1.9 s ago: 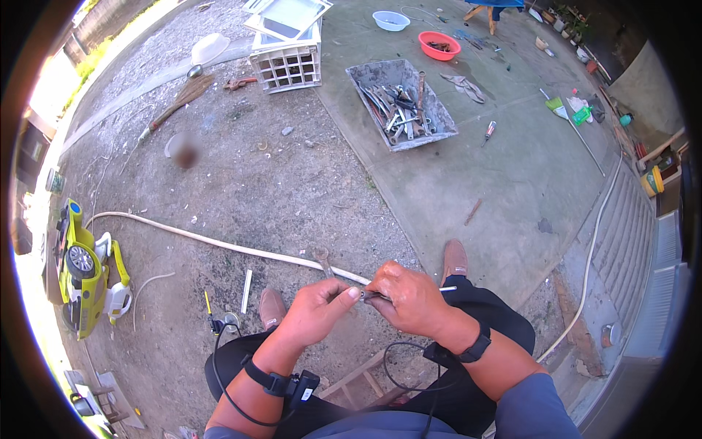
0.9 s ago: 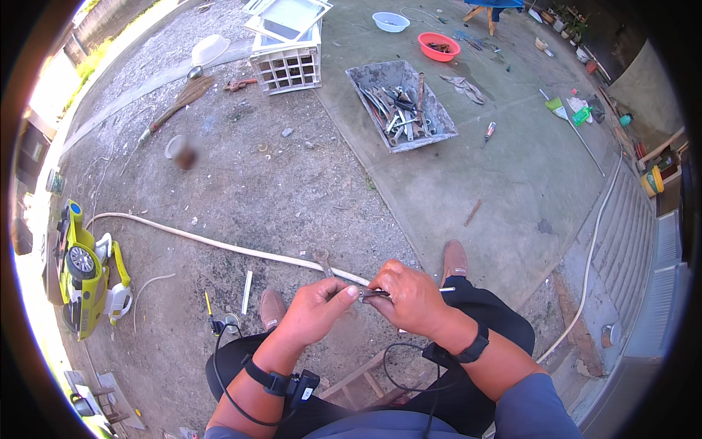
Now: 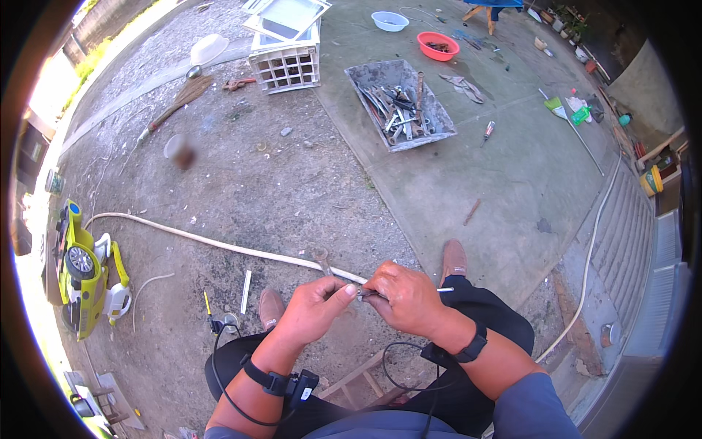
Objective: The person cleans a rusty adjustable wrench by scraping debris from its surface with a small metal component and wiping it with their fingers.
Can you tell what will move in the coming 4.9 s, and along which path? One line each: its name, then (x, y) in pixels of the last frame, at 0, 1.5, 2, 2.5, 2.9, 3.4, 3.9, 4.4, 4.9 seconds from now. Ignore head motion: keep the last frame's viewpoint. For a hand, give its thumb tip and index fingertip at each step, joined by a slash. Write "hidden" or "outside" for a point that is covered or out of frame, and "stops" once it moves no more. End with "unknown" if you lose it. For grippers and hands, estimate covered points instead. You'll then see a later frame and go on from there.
rusty adjustable wrench: (372, 293) (387, 289) (389, 291) (388, 292) (370, 274) (368, 279) stops
left hand: (352, 289)/(349, 300) (400, 320)/(397, 317) (400, 322)/(393, 321) (401, 320)/(395, 316) (357, 275)/(356, 267) (358, 282)/(355, 279) (358, 283)/(355, 280) (354, 279)/(351, 278) (354, 283)/(349, 278)
right hand: (370, 299)/(371, 290) (369, 269)/(377, 270) (372, 267)/(383, 271) (373, 270)/(375, 272) (375, 285)/(378, 282) (372, 293)/(373, 286) (368, 293)/(374, 288) stops

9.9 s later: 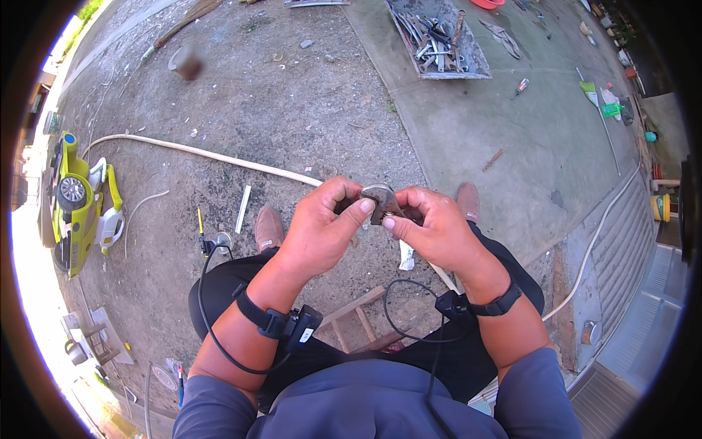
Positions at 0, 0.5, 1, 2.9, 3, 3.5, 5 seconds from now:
rusty adjustable wrench: (385, 203) (387, 199) (389, 202) (387, 199) (387, 199) (388, 199) (416, 201)
left hand: (371, 205)/(366, 202) (372, 203)/(368, 199) (375, 204)/(369, 200) (372, 198)/(368, 200) (372, 198)/(368, 199) (373, 199)/(368, 199) (413, 241)/(411, 232)
right hand: (384, 221)/(390, 214) (388, 219)/(392, 211) (385, 220)/(390, 212) (386, 216)/(387, 211) (386, 216)/(387, 211) (384, 216)/(387, 209) (418, 176)/(414, 174)

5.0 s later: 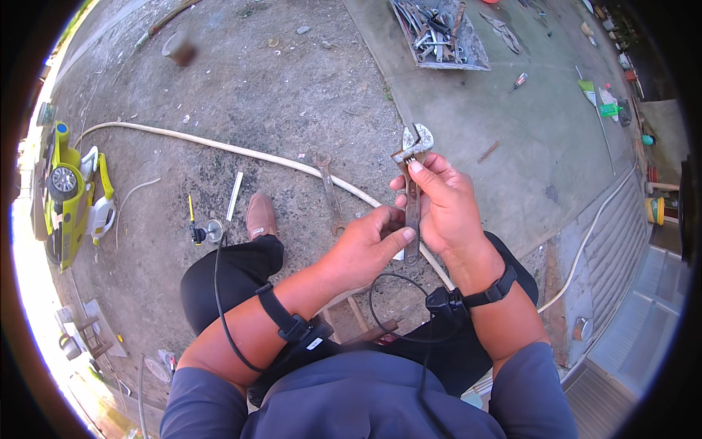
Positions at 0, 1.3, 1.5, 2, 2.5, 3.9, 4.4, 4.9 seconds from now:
rusty adjustable wrench: (412, 189) (408, 202) (406, 202) (407, 202) (407, 202) (391, 192) stops
left hand: (408, 230)/(406, 221) (410, 247)/(412, 245) (411, 245)/(410, 250) (411, 246)/(409, 251) (410, 247)/(408, 253) (376, 197)/(374, 195) stops
right hand: (415, 164)/(411, 161) (407, 167)/(401, 172) (410, 164)/(399, 170) (409, 164)/(400, 167) (411, 169)/(402, 167) (389, 212)/(396, 204) (385, 209)/(395, 205) (383, 214)/(392, 206)

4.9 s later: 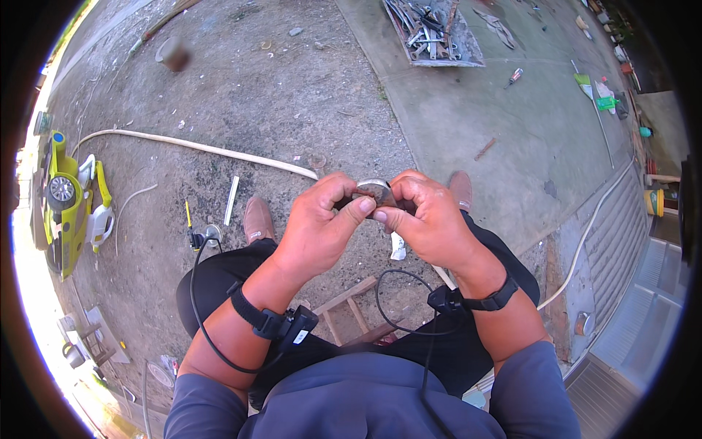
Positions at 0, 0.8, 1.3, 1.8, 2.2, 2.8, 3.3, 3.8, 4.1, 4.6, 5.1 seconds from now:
right hand: (377, 216)/(387, 208) (378, 214)/(386, 207) (372, 211)/(377, 217) (373, 213)/(377, 214) (373, 213)/(375, 213) (369, 213)/(375, 210) (371, 214)/(382, 211) (371, 211)/(376, 209) stops

